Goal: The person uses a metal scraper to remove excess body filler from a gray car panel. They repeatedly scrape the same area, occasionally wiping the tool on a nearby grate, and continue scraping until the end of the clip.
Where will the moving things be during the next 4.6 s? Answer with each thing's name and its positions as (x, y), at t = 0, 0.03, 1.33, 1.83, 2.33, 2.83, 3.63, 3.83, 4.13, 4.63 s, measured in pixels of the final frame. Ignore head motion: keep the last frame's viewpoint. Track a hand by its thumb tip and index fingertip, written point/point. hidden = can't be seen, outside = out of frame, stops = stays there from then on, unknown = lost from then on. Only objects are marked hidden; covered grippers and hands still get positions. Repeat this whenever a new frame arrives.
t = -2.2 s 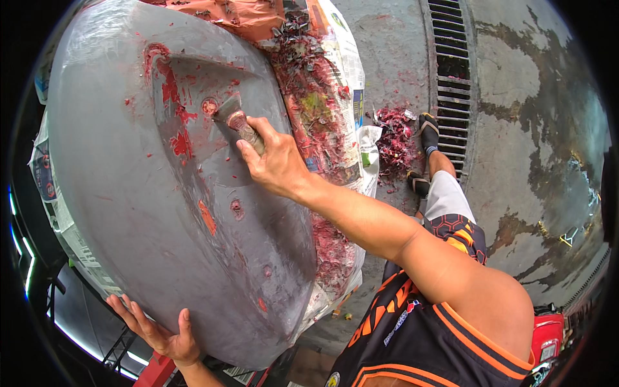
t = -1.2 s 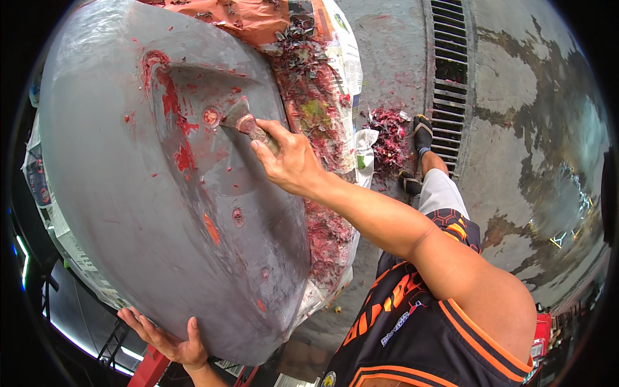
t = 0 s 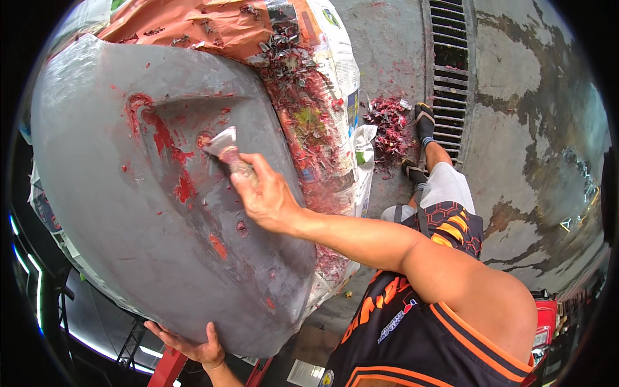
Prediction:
metal paint scraper: (230, 155) (235, 154) (231, 162) (228, 168) (225, 169) (239, 160) (240, 147) (238, 143) (243, 141) (240, 137)
right hand: (235, 177)/(243, 156) (237, 177)/(244, 157) (225, 186)/(241, 169) (222, 187)/(236, 174) (213, 183)/(225, 177) (231, 178)/(241, 168) (239, 165)/(249, 151) (239, 165)/(250, 146) (246, 162)/(254, 142) (243, 159)/(251, 139)

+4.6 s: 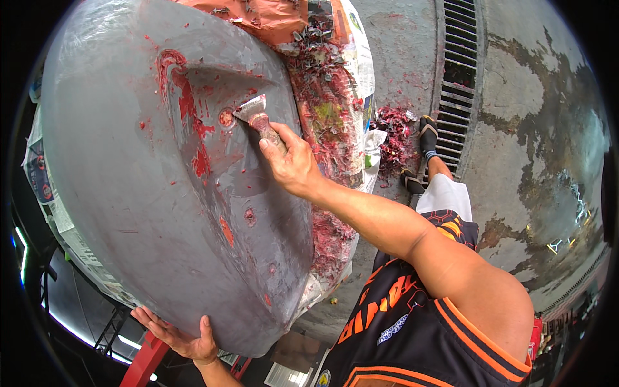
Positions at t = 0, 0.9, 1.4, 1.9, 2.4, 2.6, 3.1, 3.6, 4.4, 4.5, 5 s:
metal paint scraper: (259, 122) (256, 119) (246, 122) (250, 118) (248, 139) (254, 188) (246, 180) (222, 190) (213, 164) (228, 182) (209, 164)
left hand: (201, 317)/(145, 320) (200, 317)/(145, 319) (196, 314)/(147, 319) (195, 313)/(142, 317) (197, 312)/(140, 316) (198, 313)/(139, 315) (198, 314)/(139, 313) (200, 310)/(140, 310) stops
right hand: (261, 144)/(269, 126) (260, 139)/(266, 120) (251, 141)/(257, 119) (255, 142)/(258, 119) (259, 162)/(266, 135) (272, 201)/(268, 179) (264, 199)/(256, 178) (236, 205)/(229, 188) (231, 185)/(225, 160) (240, 196)/(232, 173) (230, 191)/(222, 168)

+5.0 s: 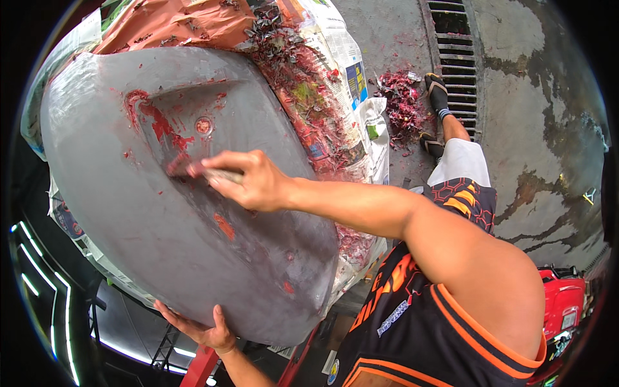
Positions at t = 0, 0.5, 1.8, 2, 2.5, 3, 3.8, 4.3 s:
metal paint scraper: (197, 170) (195, 168) (208, 157) (215, 137) (213, 168) (190, 165) (179, 167) (179, 151)
left hand: (215, 306)/(160, 306) (215, 307)/(157, 310) (223, 307)/(163, 312) (221, 305)/(162, 310) (219, 304)/(163, 307) (223, 303)/(166, 304) (226, 301)/(171, 302) (223, 296)/(162, 291)
right hand: (221, 190)/(211, 171) (220, 193)/(209, 173) (233, 155)/(212, 156) (237, 143)/(220, 135) (229, 172)/(232, 166) (194, 150)/(208, 163) (182, 150)/(196, 158) (182, 154)/(198, 157)

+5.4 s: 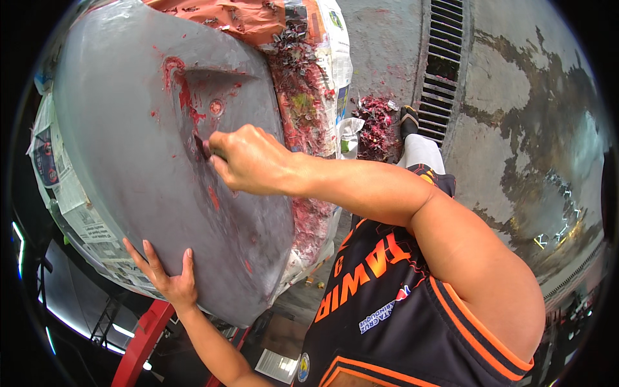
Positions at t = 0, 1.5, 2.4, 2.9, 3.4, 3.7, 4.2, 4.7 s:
metal paint scraper: (206, 148) (201, 143) (200, 149) (205, 135) (211, 158) (213, 159) (208, 158) (202, 123)
right hand: (220, 161)/(220, 153) (212, 160)/(214, 150) (212, 160)/(215, 151) (212, 152)/(214, 142) (220, 174)/(222, 163) (223, 176)/(226, 166) (220, 171)/(220, 160) (212, 136)/(215, 130)

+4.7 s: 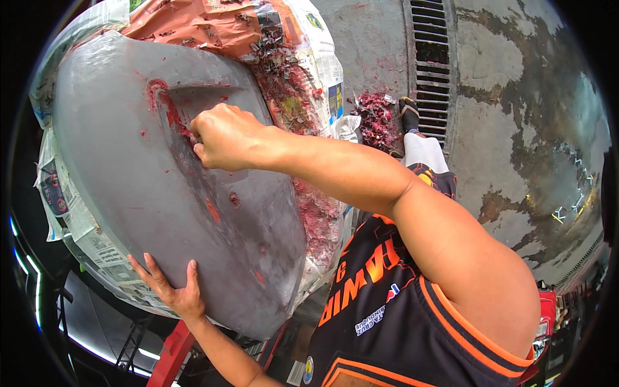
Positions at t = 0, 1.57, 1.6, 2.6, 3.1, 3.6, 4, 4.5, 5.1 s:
metal paint scraper: (192, 138) (209, 141) (209, 142) (214, 140) (211, 146) (216, 154) (195, 165) stops
right hand: (203, 150)/(207, 143) (218, 145)/(221, 134) (218, 146)/(221, 134) (225, 145)/(226, 129) (222, 152)/(226, 138) (226, 160)/(227, 146) (208, 171)/(214, 163) (200, 162)/(208, 154) (203, 174)/(212, 166)

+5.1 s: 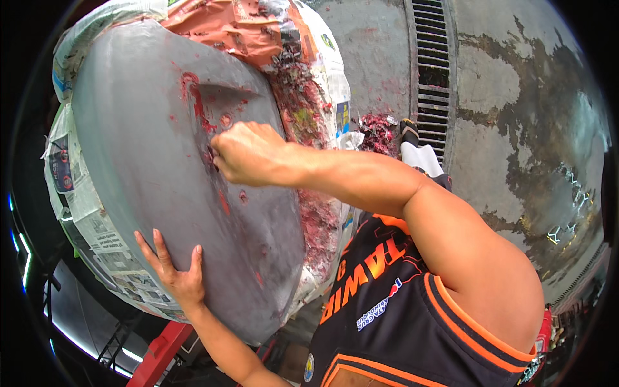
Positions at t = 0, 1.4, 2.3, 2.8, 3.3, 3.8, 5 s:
metal paint scraper: (213, 155) (234, 139) (221, 167) (220, 167) (215, 148) (219, 174) (221, 170)
right hand: (221, 164)/(229, 159) (241, 146)/(249, 144) (226, 178)/(229, 169) (224, 177)/(229, 168) (224, 165)/(224, 154) (226, 177)/(225, 172) (232, 178)/(229, 169)

